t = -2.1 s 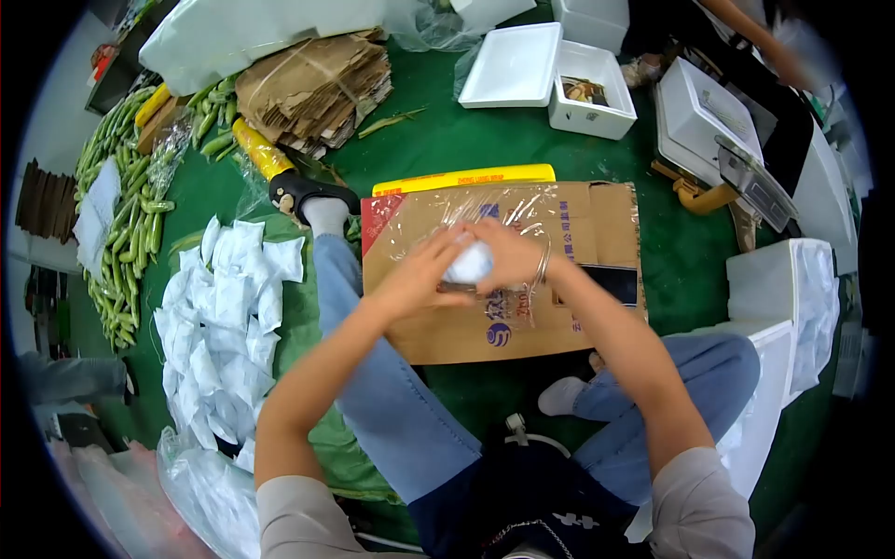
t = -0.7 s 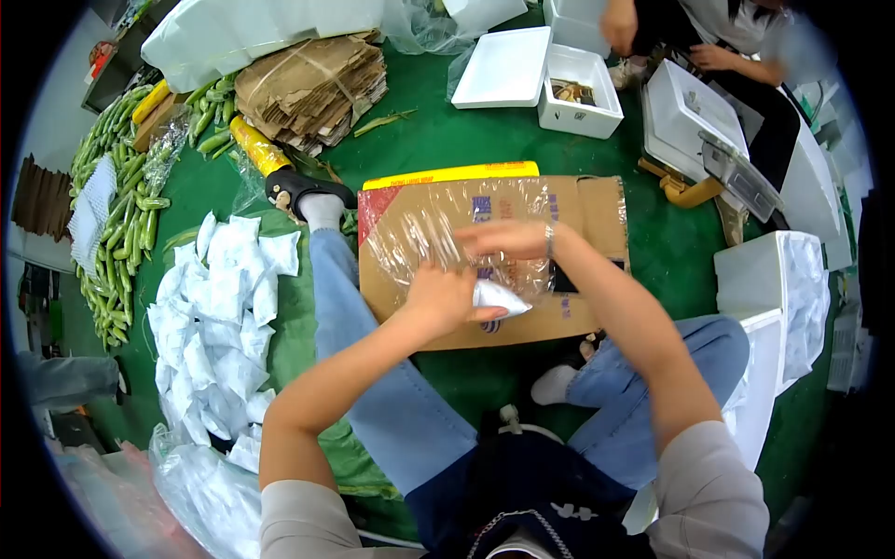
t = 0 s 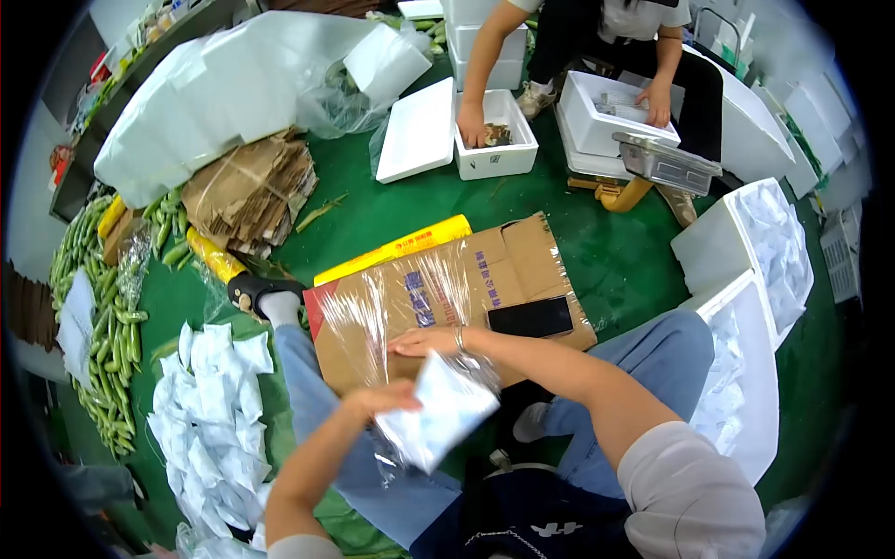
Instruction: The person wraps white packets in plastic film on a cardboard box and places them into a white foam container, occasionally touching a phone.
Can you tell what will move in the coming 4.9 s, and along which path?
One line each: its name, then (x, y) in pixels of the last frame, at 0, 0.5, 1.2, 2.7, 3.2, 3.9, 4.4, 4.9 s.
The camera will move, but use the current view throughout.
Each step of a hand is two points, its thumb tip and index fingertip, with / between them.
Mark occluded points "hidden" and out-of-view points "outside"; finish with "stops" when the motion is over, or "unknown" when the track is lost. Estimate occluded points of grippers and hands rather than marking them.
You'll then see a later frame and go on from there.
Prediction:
white packet: (438, 411) (447, 505) (428, 458) hidden hidden hidden hidden hidden
white packet: hidden hidden hidden hidden hidden hidden (713, 396) (680, 373)
left hand: (422, 408)/(432, 402) (415, 463)/(459, 454) (383, 430)/(408, 413) (236, 402)/(221, 408) (300, 356)/(297, 363) (300, 337)/(301, 329) (249, 448)/(248, 427) (281, 404)/(295, 388)
right hand: (400, 353)/(388, 350) (424, 467)/(409, 472) (443, 488)/(444, 439) (609, 235)/(602, 209) (419, 425)/(414, 404) (760, 427)/(776, 415) (712, 402)/(711, 388) (688, 370)/(694, 376)

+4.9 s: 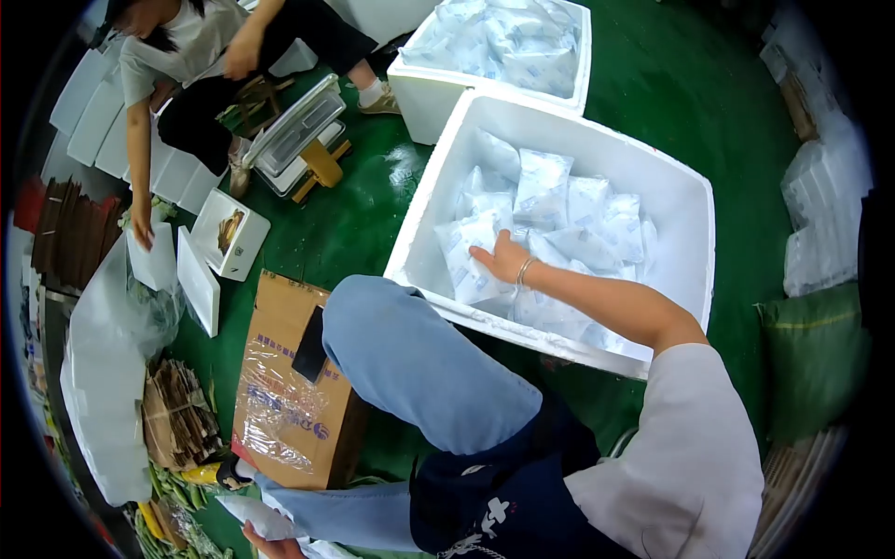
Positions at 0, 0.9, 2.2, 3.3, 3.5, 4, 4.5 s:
white packet: (260, 517) (275, 469) (258, 431) (261, 428) (278, 462) (295, 451) (298, 438)
clear plastic film: (284, 405) (284, 405) (255, 404) (251, 386) (266, 423) (270, 399) (278, 404)
left hand: (247, 522)/(254, 509) (286, 484)/(252, 464) (273, 453)/(243, 427) (277, 451)/(249, 430) (275, 456)/(274, 447) (277, 444)/(270, 440) (275, 426)/(271, 411)
right hand: (469, 251)/(502, 235) (318, 350)/(285, 310) (270, 435)/(253, 412) (222, 385)/(221, 381) (278, 456)/(264, 451) (315, 443)/(298, 434) (252, 436)/(275, 443)

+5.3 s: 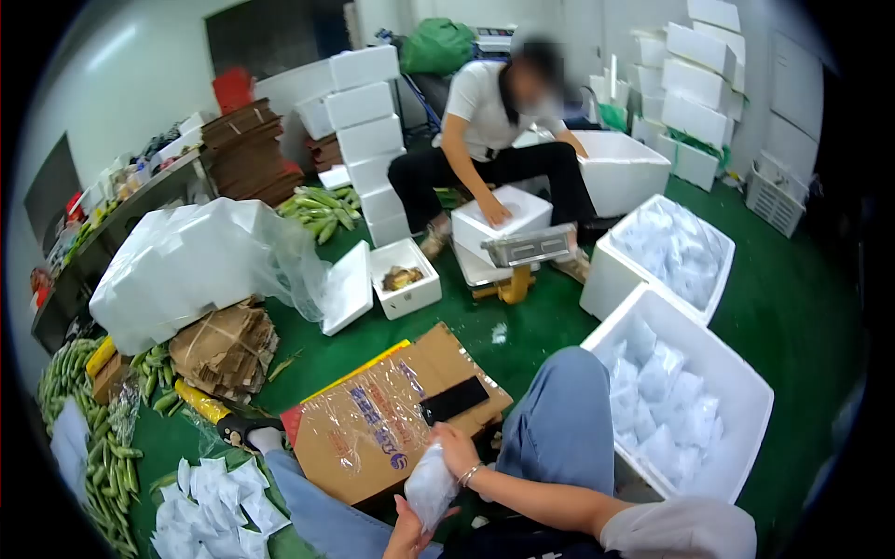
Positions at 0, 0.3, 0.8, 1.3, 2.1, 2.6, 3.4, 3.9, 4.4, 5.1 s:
white packet: (431, 486) (410, 492) (475, 469) hidden hidden hidden hidden hidden hidden hidden
white packet: (262, 511) (262, 511) (262, 511) (262, 511) (244, 468) (354, 405) (355, 408) (355, 458) (367, 436) outside
clear plastic film: (366, 415) (366, 415) (366, 415) (366, 415) (366, 415) (359, 426) (364, 394) (360, 417) stops
left hand: (423, 489)/(433, 476) (389, 485)/(399, 476) (488, 484)/(473, 457) (403, 479)/(398, 467) (258, 476)/(248, 465) (355, 473)/(343, 476) (346, 429)/(343, 397) (354, 438)/(357, 441) (381, 452)/(358, 428) (460, 530)/(471, 543)
right hand: (436, 434)/(432, 440) (423, 504)/(414, 479) (476, 438)/(468, 427) (704, 355)/(698, 347) (327, 485)/(307, 437) (380, 425)/(368, 380) (399, 434)/(399, 406) (376, 442)/(364, 423) (378, 441)/(371, 441) (346, 440)/(340, 436)

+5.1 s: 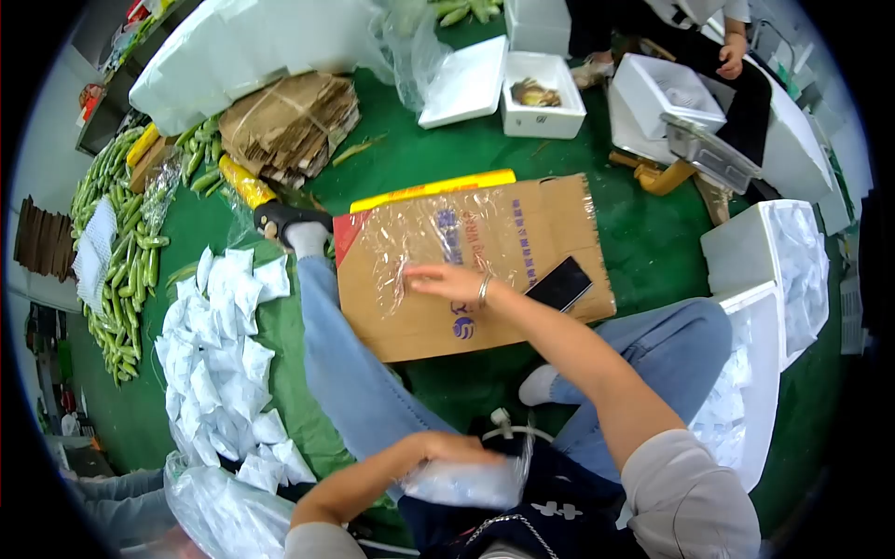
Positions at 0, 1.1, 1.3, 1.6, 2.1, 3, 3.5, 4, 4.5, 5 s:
white packet: (464, 482) (578, 490) (578, 521) (710, 488) hidden hidden hidden hidden hidden hidden
white packet: hidden hidden hidden hidden hidden (366, 316) (428, 249) (429, 257) (451, 270) (434, 339)
clear plastic film: (434, 249) (451, 242) (451, 242) (451, 242) (451, 242) (451, 242) (418, 248) (426, 225) (456, 236) (432, 262)
left hand: (495, 450)/(492, 460) (512, 426)/(539, 442) (549, 464)/(549, 447) (675, 507)/(706, 481) (294, 298)/(272, 291) (360, 379)/(334, 307) (385, 313)/(375, 316) (418, 288)/(421, 245) (432, 298)/(427, 267) (438, 310)/(430, 301)
right hand: (413, 289)/(405, 276) (490, 519)/(495, 497) (577, 459)/(571, 452) (733, 443)/(725, 448) (778, 326)/(783, 325) (382, 363)/(384, 317) (451, 277)/(465, 220) (439, 289)/(440, 236) (484, 207)/(482, 207) (470, 356)/(452, 307)

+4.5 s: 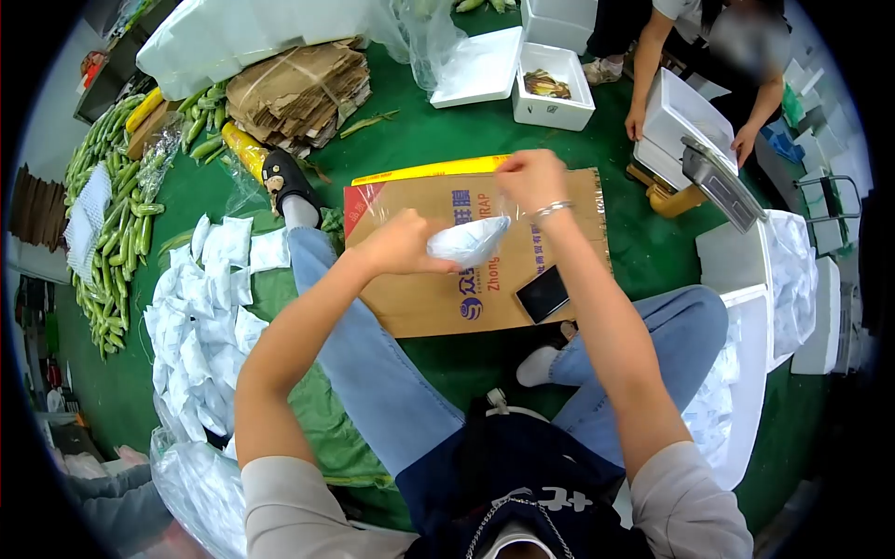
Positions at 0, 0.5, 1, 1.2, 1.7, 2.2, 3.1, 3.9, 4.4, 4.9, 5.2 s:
white packet: (468, 242) (443, 311) (446, 265) (459, 348) (504, 408) (500, 384) hidden hidden hidden hidden hidden
white packet: hidden hidden hidden hidden hidden hidden hidden (294, 294) (440, 225) (437, 214) (427, 238)
clear plastic film: (468, 212) (441, 237) (431, 208) (424, 224) (455, 226) (455, 226) (455, 226) (455, 226) (432, 225) (423, 233) (438, 210)
left hand: (448, 268)/(444, 238) (449, 283)/(440, 274) (456, 248)/(444, 231) (474, 323)/(492, 347) (485, 363)/(514, 372) (473, 331)/(496, 334) (298, 321)/(280, 313) (306, 331)/(281, 321) (396, 287)/(381, 289) (398, 279)/(385, 290) (421, 248)/(424, 240)
right hand: (505, 183)/(502, 184) (479, 330)/(464, 280) (432, 213)/(428, 237) (437, 236)/(421, 240) (533, 349)/(508, 362) (510, 436)/(521, 387) (767, 359)/(768, 359) (333, 361)/(356, 279) (465, 263)/(463, 193) (460, 251)/(454, 189) (450, 270)/(432, 208)

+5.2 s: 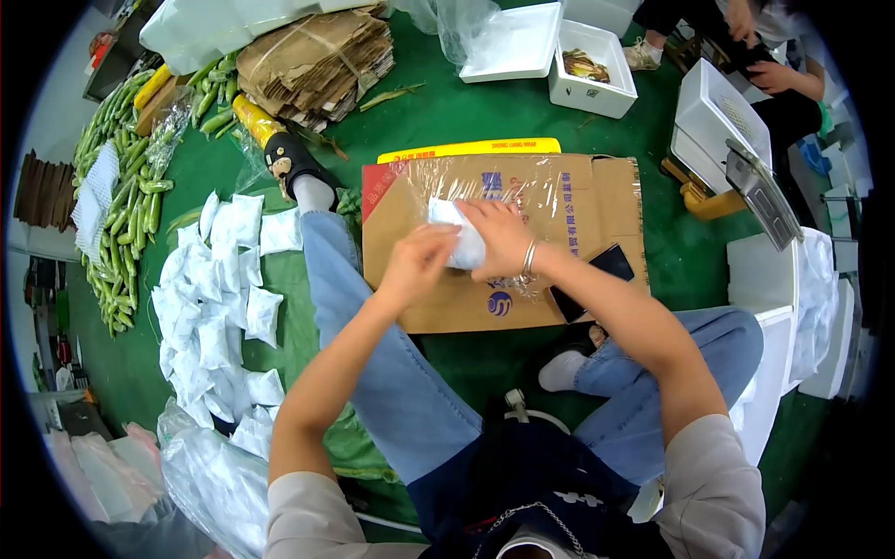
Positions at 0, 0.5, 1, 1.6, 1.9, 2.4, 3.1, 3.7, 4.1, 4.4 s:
white packet: (457, 233) (498, 205) (458, 344) (471, 405) (444, 400) (462, 386) (424, 325) (442, 320) (460, 319) (495, 352)
clear plastic film: (468, 198) (505, 189) (472, 227) (461, 250) (458, 247) (461, 245) (451, 274) (451, 238) (452, 240) (459, 249)
left hand: (451, 246)/(454, 236) (462, 224)/(477, 185) (484, 291)/(465, 299) (396, 322)/(388, 315) (433, 346)/(407, 342) (436, 328)/(418, 337) (365, 343)/(371, 357) (435, 337)/(455, 285) (431, 325)/(453, 283) (473, 372)/(474, 314)
right hand: (481, 270)/(464, 199) (543, 255)/(552, 242) (512, 318)/(500, 306) (493, 352)/(490, 348) (457, 402)/(438, 380) (428, 396)/(419, 388) (454, 340)/(464, 277) (456, 328)/(453, 285) (514, 342)/(523, 332) (516, 251)/(516, 246)

